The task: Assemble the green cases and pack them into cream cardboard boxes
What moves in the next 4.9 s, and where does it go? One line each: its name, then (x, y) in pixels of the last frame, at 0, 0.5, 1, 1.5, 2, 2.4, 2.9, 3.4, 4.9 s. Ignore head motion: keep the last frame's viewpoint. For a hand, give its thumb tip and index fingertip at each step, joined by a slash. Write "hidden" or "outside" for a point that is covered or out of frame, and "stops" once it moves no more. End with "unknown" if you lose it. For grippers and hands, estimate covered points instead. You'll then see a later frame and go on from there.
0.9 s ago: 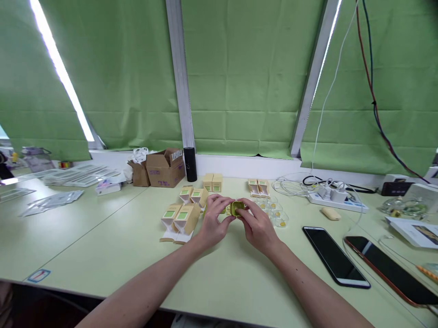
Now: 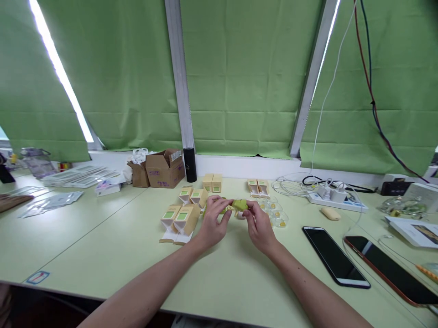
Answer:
green plastic case: (240, 206) (238, 211) (237, 211) (226, 205) (228, 206) (226, 205) (225, 203) (225, 204) (231, 210)
white plastic insert: (240, 215) (240, 215) (240, 215) (240, 215) (241, 212) (240, 208) (245, 202) (244, 205) (242, 209)
left hand: (230, 211)/(235, 202) (235, 217)/(238, 202) (234, 216)/(239, 204) (231, 212)/(226, 199) (233, 214)/(227, 199) (231, 211)/(224, 197) (230, 210)/(223, 196) (230, 210)/(223, 196) (234, 218)/(233, 203)
right hand: (245, 210)/(241, 207) (245, 206)/(243, 214) (248, 204)/(246, 215) (251, 213)/(246, 207) (245, 214)/(242, 213) (244, 211)/(241, 207) (250, 202)/(246, 208) (246, 206)/(245, 203) (241, 208)/(239, 206)

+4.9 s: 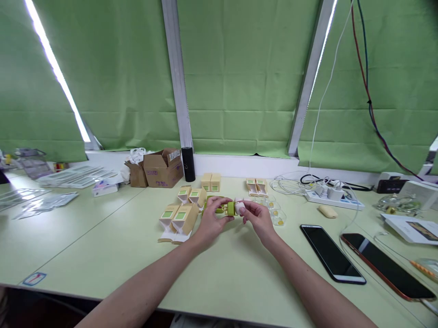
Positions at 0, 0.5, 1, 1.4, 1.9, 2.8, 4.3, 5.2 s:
right hand: (239, 207)/(237, 205) (238, 208)/(237, 211) (237, 207)/(236, 212) (238, 207)/(236, 215) (239, 214)/(234, 204) stops

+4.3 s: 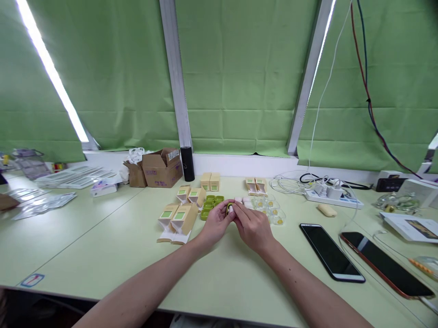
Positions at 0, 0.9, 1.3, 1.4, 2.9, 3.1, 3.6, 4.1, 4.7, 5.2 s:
green plastic case: (229, 209) (228, 208) (230, 208) (230, 208) (233, 207) (233, 207) (224, 199) (222, 199) stops
white plastic insert: (231, 210) (231, 209) (234, 209) (234, 209) hidden hidden (229, 199) (227, 199) stops
clear plastic cover with yellow sticker: hidden hidden hidden hidden hidden hidden hidden hidden (238, 225) (241, 207)
left hand: (237, 212)/(236, 203) (237, 212)/(236, 201) (235, 210)/(235, 199) (236, 211)/(236, 199) (228, 212)/(234, 199) (228, 212)/(233, 199) (226, 199)/(228, 201) (222, 197)/(226, 202) stops
right hand: (235, 214)/(229, 205) (237, 213)/(231, 203) (238, 215)/(233, 202) (238, 214)/(233, 203) (242, 203)/(239, 208) (242, 203)/(239, 209) (261, 210)/(260, 209) (262, 223)/(258, 225) (245, 232)/(240, 219) (248, 204)/(241, 200)

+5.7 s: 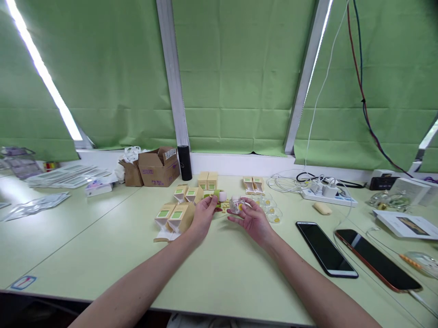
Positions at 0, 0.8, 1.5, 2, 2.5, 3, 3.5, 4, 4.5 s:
green plastic case: (218, 196) (218, 196) (221, 199) (222, 201) (224, 204) (225, 205) (227, 207) (228, 208) (231, 205)
clear plastic cover with yellow sticker: (236, 206) (234, 206) (235, 206) (234, 207) (233, 209) (233, 212) (230, 214) (230, 214) (232, 210)
left hand: (218, 196)/(221, 201) (219, 196)/(221, 200) (223, 199)/(224, 202) (227, 201)/(226, 205) (230, 204)/(229, 206) (231, 206)/(230, 206) (231, 209)/(229, 208) (231, 209)/(229, 210) (232, 212)/(226, 198)
right hand: (241, 206)/(243, 201) (233, 208)/(239, 202) (247, 199)/(242, 199) (246, 200)/(241, 200) (236, 208)/(238, 203) (231, 214)/(232, 204) (230, 218)/(232, 205) (228, 221)/(232, 204) (233, 211)/(238, 199)

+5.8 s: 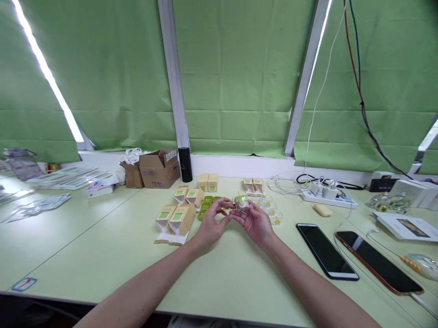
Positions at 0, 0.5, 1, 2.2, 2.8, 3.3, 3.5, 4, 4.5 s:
green plastic case: (240, 201) (237, 202) (233, 205) (230, 220) (231, 225) stops
clear plastic cover with yellow sticker: (242, 206) (241, 204) (236, 207) (232, 226) (233, 232) stops
cream cardboard box: (248, 185) (248, 185) (248, 185) (248, 185) (246, 183) (245, 180) (239, 175) (220, 187) (217, 192)
left hand: (234, 214)/(230, 202) (232, 209)/(227, 200) (233, 215)/(227, 196) (235, 231)/(235, 217) (236, 236)/(238, 223) (233, 217)/(234, 210) (226, 206)/(227, 202) (217, 194)/(225, 200) (225, 202)/(221, 194)
right hand: (248, 203)/(243, 201) (246, 204)/(244, 198) (235, 214)/(243, 195) (256, 197)/(249, 191) (247, 195)/(244, 192) (248, 191)/(242, 185) (244, 187)/(238, 182) (234, 220)/(221, 203) (246, 216)/(239, 204)

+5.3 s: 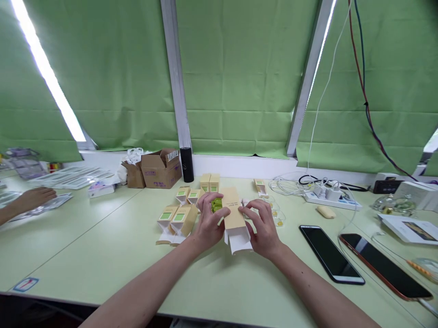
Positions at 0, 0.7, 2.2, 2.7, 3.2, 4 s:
cream cardboard box: (233, 210) (242, 209) (236, 198) stops
left hand: (226, 212)/(228, 214) (231, 219)/(228, 199) (231, 215)/(230, 198) (232, 214)/(230, 198) (231, 210)/(230, 200) (233, 212)/(232, 202)
right hand: (249, 220)/(240, 208) (247, 219)/(248, 198) (250, 211)/(245, 199) (248, 213)/(242, 199) (243, 217)/(240, 203) (243, 214)/(241, 202)

